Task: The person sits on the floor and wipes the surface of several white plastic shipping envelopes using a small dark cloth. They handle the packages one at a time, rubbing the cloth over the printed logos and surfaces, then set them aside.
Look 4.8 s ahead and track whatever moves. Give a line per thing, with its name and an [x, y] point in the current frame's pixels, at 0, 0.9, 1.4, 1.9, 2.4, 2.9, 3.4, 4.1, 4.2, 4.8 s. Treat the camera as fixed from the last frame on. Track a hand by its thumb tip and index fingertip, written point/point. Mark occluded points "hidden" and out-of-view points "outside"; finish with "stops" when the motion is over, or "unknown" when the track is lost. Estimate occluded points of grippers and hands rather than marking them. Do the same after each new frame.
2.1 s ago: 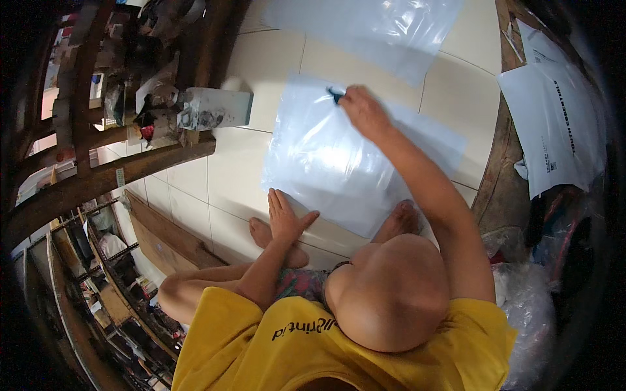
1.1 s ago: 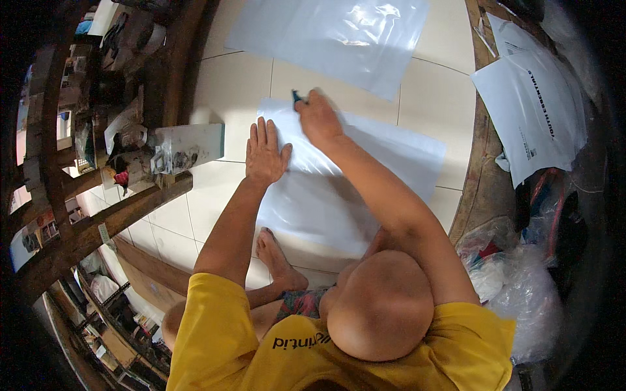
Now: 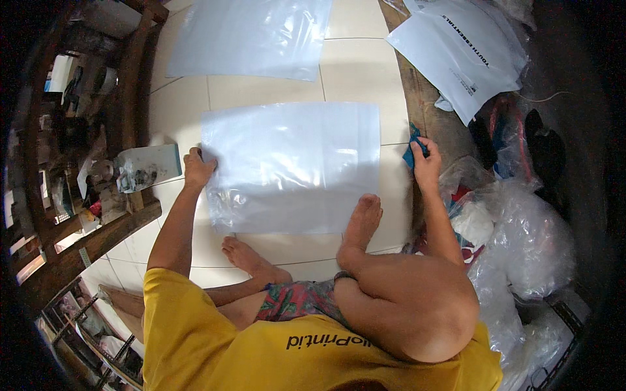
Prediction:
dark teal cloth: [413, 148] [431, 218] [413, 227] [395, 230] [425, 219] [460, 192] [426, 205] [395, 230] [393, 232] [440, 178]
blank white plastic envelope: [291, 166] [282, 37] [249, 37] [251, 21] stops
white plastic envelope with black print: [460, 54] [460, 54] [460, 54] [461, 50] [443, 49] [377, 81] [371, 112] [366, 129] [366, 129] [370, 135]
left hand: [212, 160]/[199, 151] outside [175, 4]/outside [402, 55]/[390, 40] [371, 67]/[364, 65] [334, 159]/[327, 153] [340, 197]/[334, 191] [319, 221]/[307, 214] [319, 218]/[308, 210] [319, 205]/[336, 174]
right hand: [415, 145]/[417, 141] [430, 211]/[433, 209] [412, 221]/[415, 219] [396, 228]/[397, 221] [430, 213]/[427, 206] [453, 191]/[457, 185] [426, 204]/[421, 179] [390, 235]/[393, 220] [388, 237]/[392, 223] [443, 163]/[436, 165]

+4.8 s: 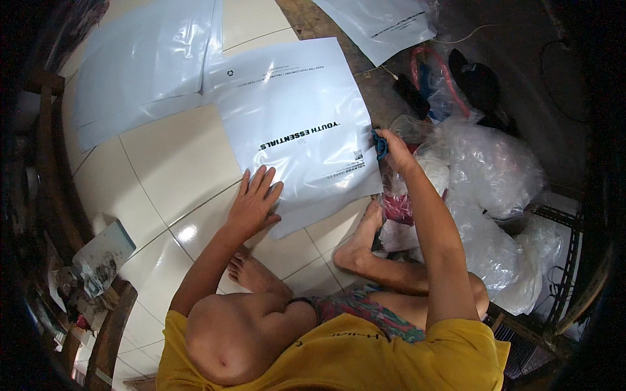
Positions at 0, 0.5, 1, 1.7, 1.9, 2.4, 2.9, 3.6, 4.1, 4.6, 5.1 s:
dark teal cloth: [379, 146] [379, 141] [376, 132] [381, 154] [357, 181] [356, 184] [361, 188] [354, 195] [311, 191] [354, 172] [342, 180]
white plastic envelope with black print: [298, 133] [290, 136] [292, 135] [282, 135] [286, 131] [282, 138] stops
left hand: [276, 219]/[279, 184] [276, 221]/[280, 186] [276, 221]/[280, 186] [268, 217]/[272, 183] [260, 214]/[266, 179] [276, 217]/[277, 182] [281, 219]/[279, 184] [281, 212]/[274, 177] [279, 221]/[264, 181] stops
right hand: [377, 131]/[371, 135] [380, 129]/[369, 133] [382, 120]/[370, 122] [380, 139]/[374, 136] [353, 166]/[350, 168] [350, 177]/[355, 171] [353, 180]/[364, 179] [351, 193]/[355, 181] [309, 198]/[313, 184] [351, 169]/[356, 163] [340, 180]/[342, 172]

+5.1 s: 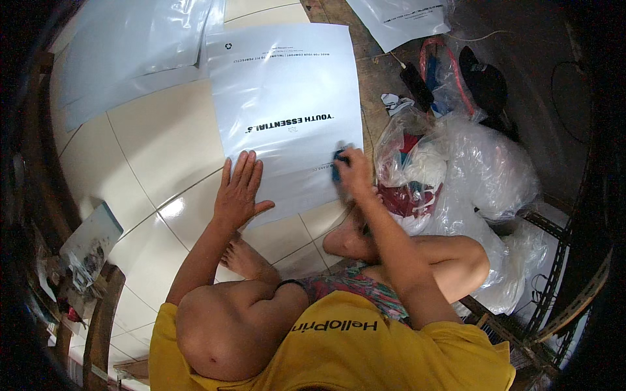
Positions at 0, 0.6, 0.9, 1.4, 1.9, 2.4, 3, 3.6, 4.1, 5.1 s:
dark teal cloth: [340, 164] [356, 162] [301, 184] [319, 181] [337, 169] [355, 165] [337, 161] [336, 157] [345, 159] [356, 158]
right hand: [337, 165]/[341, 156] [350, 161]/[353, 154] [309, 179]/[312, 171] [323, 174]/[329, 168] [338, 164]/[343, 159] [351, 164]/[354, 158] [339, 159]/[341, 152] [339, 154]/[342, 146] [343, 154]/[347, 148] [350, 154]/[354, 148]

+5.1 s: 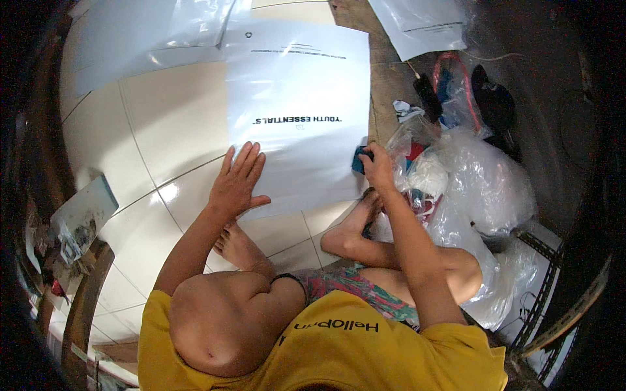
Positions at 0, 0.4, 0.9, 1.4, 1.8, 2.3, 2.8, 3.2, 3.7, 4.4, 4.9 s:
dark teal cloth: [361, 159] [371, 155] [364, 162] [356, 158] [375, 151] [351, 171] [367, 166] [335, 155] [312, 139] [282, 123] [274, 114]
right hand: [356, 155]/[361, 150] [371, 152]/[377, 147] [364, 161]/[365, 154] [355, 159]/[355, 152] [375, 146]/[381, 140] [354, 168]/[358, 162] [374, 166]/[370, 157] [351, 152]/[345, 139] [326, 129]/[321, 119] [308, 130]/[304, 120] [305, 126]/[303, 113]

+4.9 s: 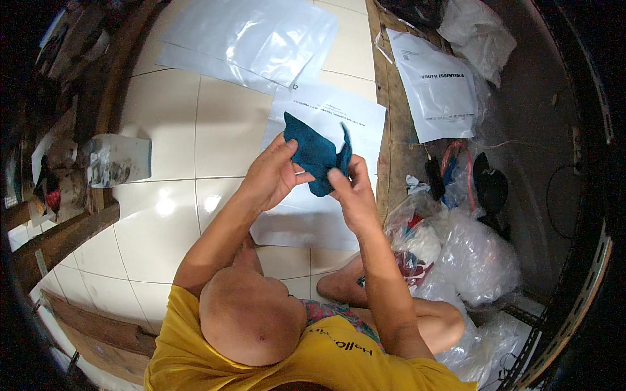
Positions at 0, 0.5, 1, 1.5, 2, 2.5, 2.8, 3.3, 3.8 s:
dark teal cloth: [317, 153] [323, 155] [338, 171] [322, 183] [317, 194] [304, 201] [303, 194] [283, 207] [283, 189]
left hand: [293, 140]/[308, 133] [257, 129]/[278, 118] [285, 147]/[288, 140] [304, 160]/[309, 150] [303, 179]/[310, 185] [297, 194]/[304, 193] [289, 197]/[294, 193] [280, 189]/[286, 183] [123, 184]/[91, 189]
right hand: [338, 168]/[338, 160] [360, 179]/[365, 164] [353, 180]/[361, 162] [328, 198]/[341, 154] [315, 195]/[320, 183] [316, 199]/[317, 172] [307, 187]/[302, 189] [291, 194]/[287, 199] [284, 184]/[282, 173]

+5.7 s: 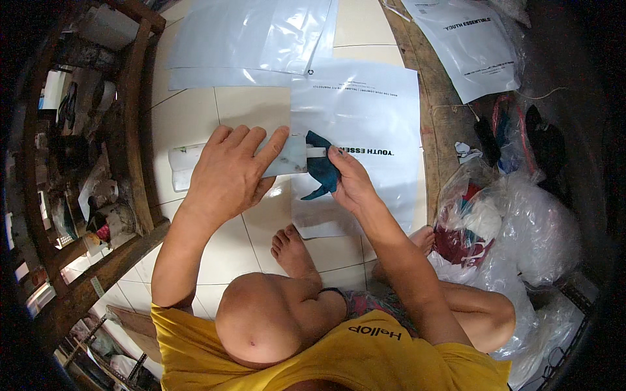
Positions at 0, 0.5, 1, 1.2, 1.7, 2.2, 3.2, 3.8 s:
dark teal cloth: [322, 167] [322, 155] [382, 156] [365, 156] [307, 144] [381, 161] [389, 161] [382, 162]
translucent plastic jug: [245, 161] [254, 152] [169, 158] stops
left hand: [261, 180]/[285, 128] [247, 171]/[241, 127] [168, 176]/[145, 178] [171, 181]/[150, 184] [302, 169]/[306, 128] [299, 177]/[300, 126] stops
right hand: [332, 146]/[317, 147] [334, 140]/[322, 139] [381, 142]/[382, 142] [362, 151]/[361, 147] [311, 155]/[309, 147] [380, 152]/[385, 147] [389, 151]/[393, 147] [385, 154]/[387, 149]

